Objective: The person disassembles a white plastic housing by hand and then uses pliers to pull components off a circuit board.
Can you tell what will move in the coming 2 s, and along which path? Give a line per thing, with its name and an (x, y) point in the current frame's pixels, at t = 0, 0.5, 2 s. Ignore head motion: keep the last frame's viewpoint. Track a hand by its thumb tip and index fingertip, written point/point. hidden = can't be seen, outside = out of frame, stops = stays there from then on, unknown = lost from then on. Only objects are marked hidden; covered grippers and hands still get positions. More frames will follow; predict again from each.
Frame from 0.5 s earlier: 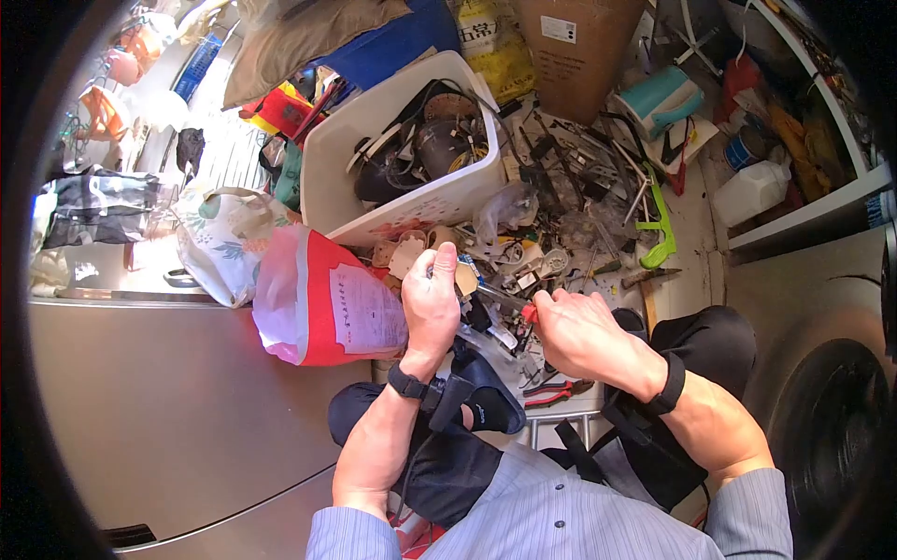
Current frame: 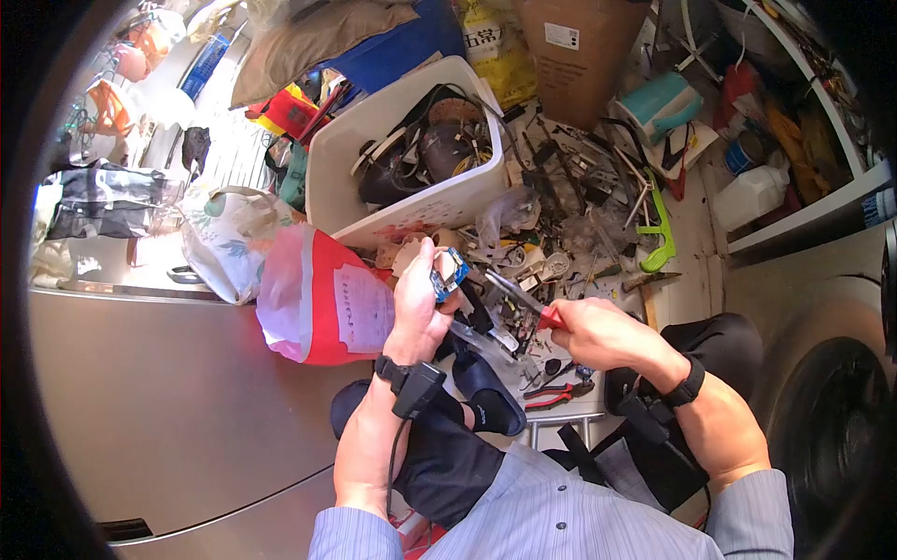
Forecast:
red-handled long-nose pliers: (541, 311) (535, 317) (532, 278)
small blue circuit board: (447, 274) (472, 283) (469, 321)
left hand: (425, 239)/(442, 253) (452, 242)/(473, 258) (474, 293)/(482, 291)
right hand: (557, 338)/(560, 328) (551, 338)/(552, 330) (514, 311)/(523, 299)

